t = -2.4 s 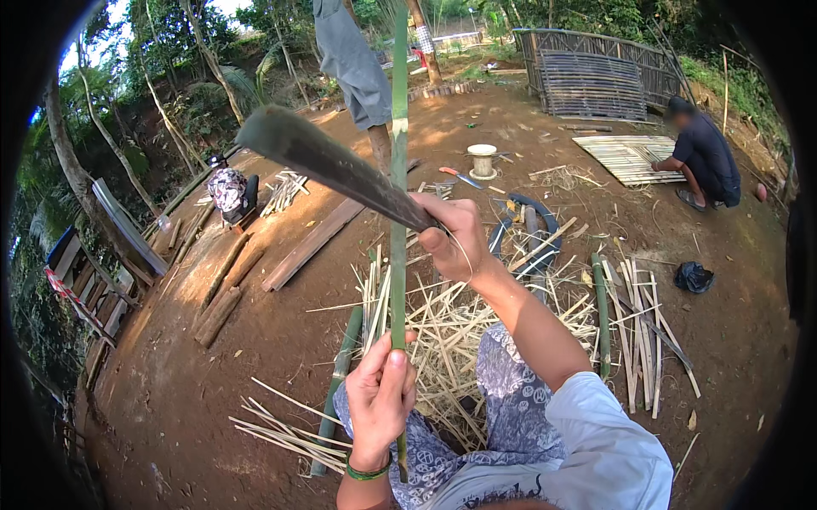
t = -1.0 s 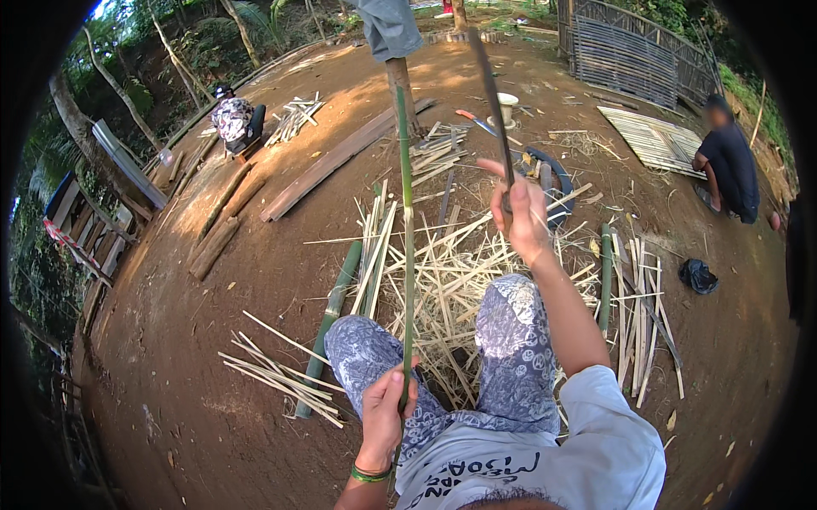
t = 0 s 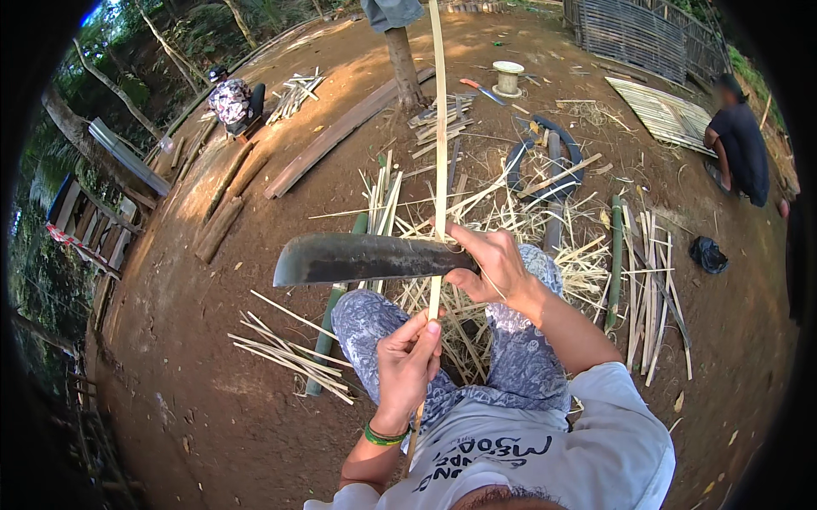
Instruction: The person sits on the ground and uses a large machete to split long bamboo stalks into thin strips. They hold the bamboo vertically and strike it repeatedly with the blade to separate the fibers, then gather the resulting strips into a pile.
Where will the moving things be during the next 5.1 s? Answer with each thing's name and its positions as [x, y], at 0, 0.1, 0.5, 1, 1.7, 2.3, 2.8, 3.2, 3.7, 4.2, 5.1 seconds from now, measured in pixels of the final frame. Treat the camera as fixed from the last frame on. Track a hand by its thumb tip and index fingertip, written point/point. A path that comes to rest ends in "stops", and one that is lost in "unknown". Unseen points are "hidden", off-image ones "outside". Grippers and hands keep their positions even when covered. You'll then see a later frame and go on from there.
large dark machete: [389, 258] [387, 260] [382, 240] [395, 161] [399, 193] [389, 220] [481, 119] [473, 126] [387, 237] [390, 229] [476, 65]
long thin bamboo strip: [438, 249] [437, 239] [434, 266] [438, 278] [437, 272] [431, 277] [432, 275] [432, 271] [428, 275] [424, 283] [437, 323]
left hand: [434, 323]/[443, 310] [434, 325]/[442, 311] [423, 360]/[430, 347] [419, 402]/[421, 391] [423, 397]/[423, 389] [424, 406]/[421, 400] [424, 405]/[421, 399] [427, 324]/[427, 302] [428, 295]/[424, 263] [426, 314]/[420, 280] [430, 360]/[432, 327]
right hand: [438, 283]/[442, 224] [437, 282]/[441, 223] [440, 259]/[444, 200] [446, 212]/[449, 164] [447, 232]/[444, 187] [459, 242]/[434, 183] [451, 192]/[430, 184] [427, 209]/[425, 226] [426, 277]/[433, 224] [432, 265]/[432, 218] [488, 116]/[459, 118]

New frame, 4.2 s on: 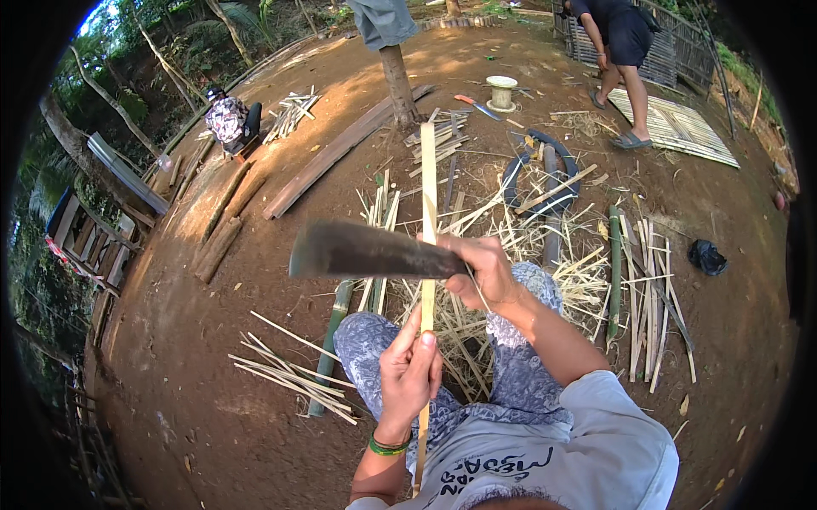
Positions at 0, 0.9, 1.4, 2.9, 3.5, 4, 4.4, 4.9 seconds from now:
large dark machete: [393, 254] [474, 85] [380, 318] [491, 128] [593, 112] [547, 229] [523, 202] [454, 321]
long thin bamboo strip: [428, 306] [441, 345] [421, 325] [436, 343] [482, 310] [506, 299] [495, 301] [487, 273]
left hand: [430, 337]/[424, 303] [436, 381]/[436, 349] [419, 327]/[431, 336] [434, 368]/[434, 355] [403, 424]/[415, 418] [479, 356]/[478, 354] [464, 392]/[475, 383] [480, 336]/[489, 332]
right hand: [436, 289]/[434, 242] [487, 137]/[458, 139] [431, 333]/[433, 282] [468, 198]/[455, 211] [565, 124]/[543, 130] [540, 275]/[536, 276] [521, 250]/[520, 253] [493, 339]/[498, 295]

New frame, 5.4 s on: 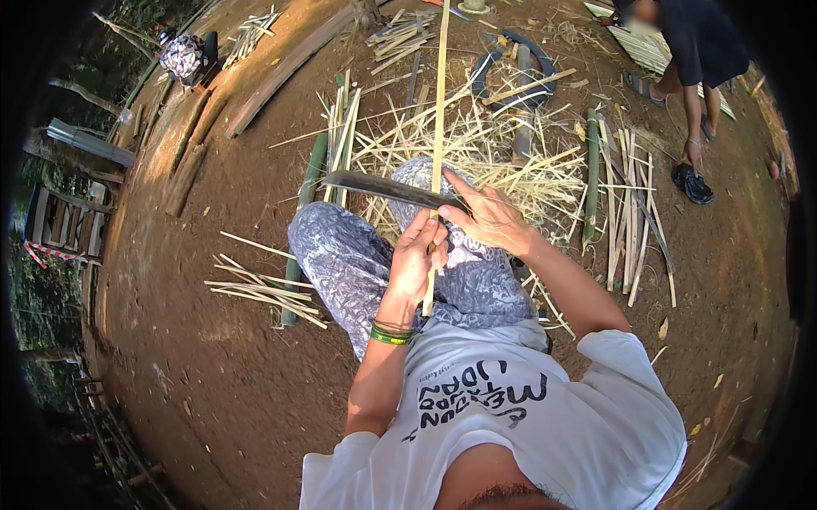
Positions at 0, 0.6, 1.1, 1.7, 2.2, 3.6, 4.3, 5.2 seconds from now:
large dark machete: [406, 193] [405, 228] [400, 237] [401, 201] [403, 188] [400, 223] [403, 212] [405, 219]
long thin bamboo strip: [438, 150] [435, 152] [422, 180] [438, 152] [441, 160] [427, 164] stops
left hand: [433, 222]/[443, 205] [431, 232]/[437, 211] [421, 269]/[434, 262] [428, 215]/[436, 193] [432, 222]/[442, 211] [424, 230]/[433, 216] [422, 218]/[431, 221] [417, 222]/[428, 207]
right hand: [445, 216]/[451, 171] [439, 243]/[454, 182] [443, 235]/[456, 180] [446, 223]/[457, 174] [443, 213]/[455, 166] [439, 236]/[453, 172] [446, 228]/[454, 170] [447, 230]/[453, 170]

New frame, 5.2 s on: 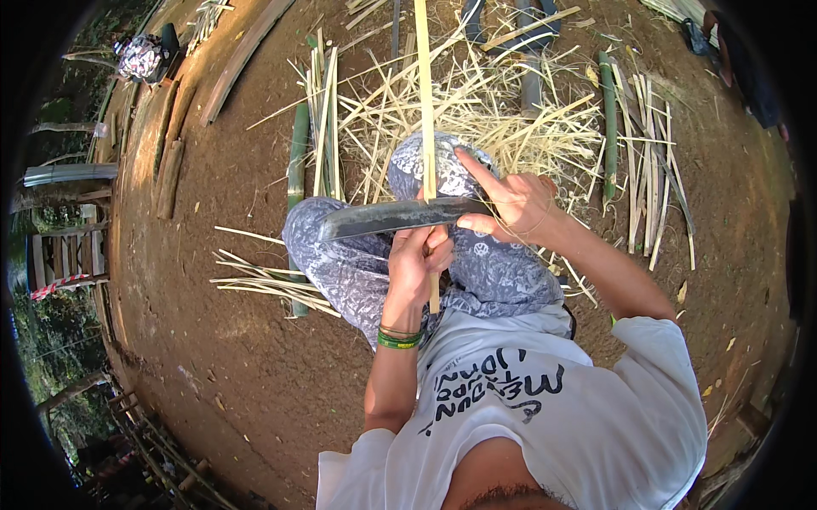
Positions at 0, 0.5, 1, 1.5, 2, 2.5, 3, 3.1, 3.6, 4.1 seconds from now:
large dark machete: [411, 214] [410, 223] [415, 220] [434, 149] [431, 219] [406, 204] [410, 201] [411, 206] [411, 223] [424, 180]
long thin bamboo strip: [428, 140] [439, 148] [432, 170] [444, 197] [433, 147] [430, 149] [437, 154] [437, 160] [432, 174] [433, 209]
left hand: [426, 216]/[436, 195] [437, 226]/[444, 240] [430, 258]/[437, 234] [423, 321]/[425, 288] [432, 225]/[440, 208] [435, 215]/[436, 187] [443, 223]/[452, 204] [443, 229]/[453, 209] [439, 270]/[431, 231] [423, 342]/[418, 305]
right hand: [463, 223]/[463, 148] [461, 234]/[470, 152] [460, 236]/[471, 153] [489, 176]/[505, 134] [487, 231]/[488, 162] [457, 216]/[459, 147] [459, 219]/[464, 145] [459, 221]/[465, 145] [458, 229]/[468, 153] [476, 201]/[486, 135]

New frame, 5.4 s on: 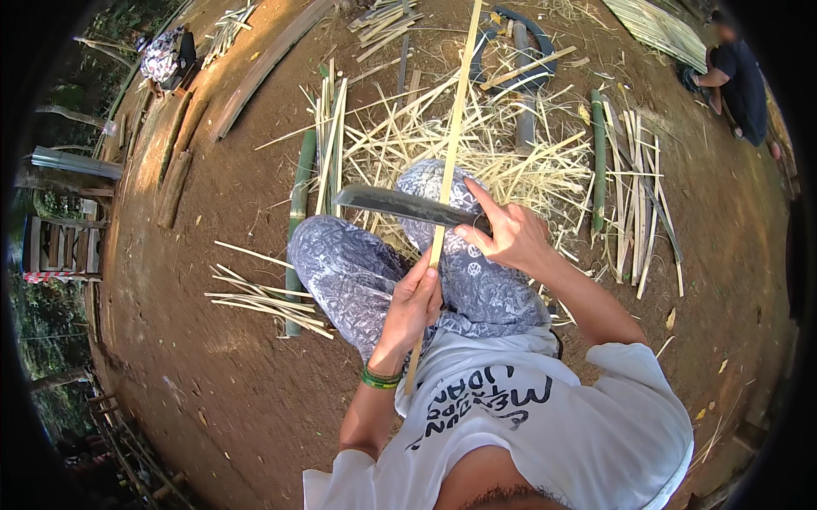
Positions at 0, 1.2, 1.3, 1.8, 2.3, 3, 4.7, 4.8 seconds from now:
large dark machete: [423, 209] [463, 147] [487, 133] [427, 256] [411, 217] [412, 213] [402, 193] [407, 197]
long thin bamboo strip: [444, 198] [448, 262] [457, 275] [436, 205] [439, 212] [433, 230] [391, 210] [418, 217]
left hand: [433, 268]/[437, 243] [419, 368]/[423, 344] [422, 383]/[427, 361] [436, 254]/[445, 236] [429, 258]/[440, 243] [433, 246]/[438, 216] [392, 193]/[403, 166] [413, 213]/[422, 184]
right hand: [459, 237]/[471, 178] [489, 200]/[503, 169] [517, 179]/[522, 161] [468, 270]/[480, 203] [454, 239]/[469, 177] [453, 236]/[464, 177] [451, 219]/[460, 171] [452, 224]/[464, 173]

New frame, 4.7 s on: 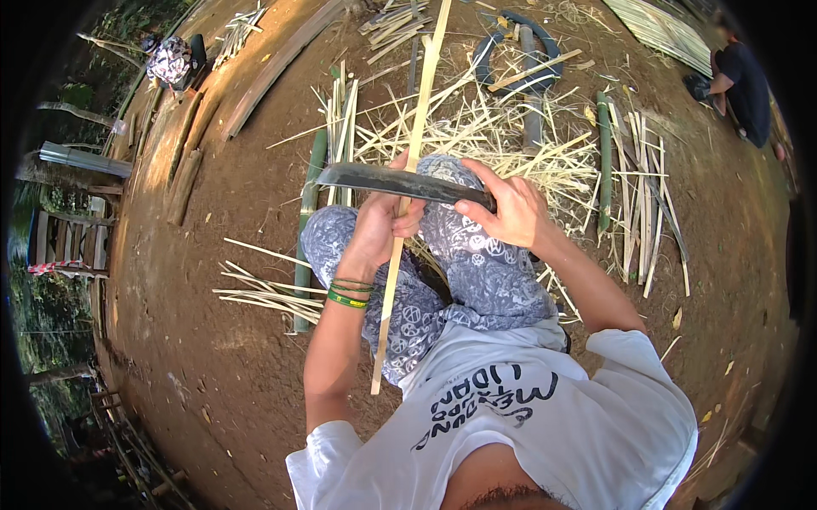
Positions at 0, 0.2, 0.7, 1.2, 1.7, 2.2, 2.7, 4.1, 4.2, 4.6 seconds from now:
large dark machete: [415, 185] [420, 189] [422, 211] [420, 223] [426, 232] [608, 58] [424, 226] [426, 225] [427, 228] [463, 147]
long thin bamboo strip: [405, 201] [430, 208] [442, 232] [433, 246] [434, 265] [428, 266] [444, 207] [438, 236] [437, 242] [439, 294]
left hand: [406, 184]/[417, 160] [426, 204]/[434, 177] [436, 243]/[446, 223] [429, 264]/[431, 237] [429, 298]/[428, 267] [419, 341]/[418, 308] [442, 249]/[449, 224] [440, 266]/[436, 235] [437, 273]/[434, 241] [431, 332]/[431, 302]
right hand: [462, 210]/[472, 166] [463, 216]/[475, 168] [462, 234]/[475, 176] [459, 240]/[473, 178] [463, 250]/[479, 184] [607, 110]/[600, 107] [466, 243]/[476, 180] [465, 242]/[479, 179] [464, 244]/[479, 180] [495, 189]/[497, 174]

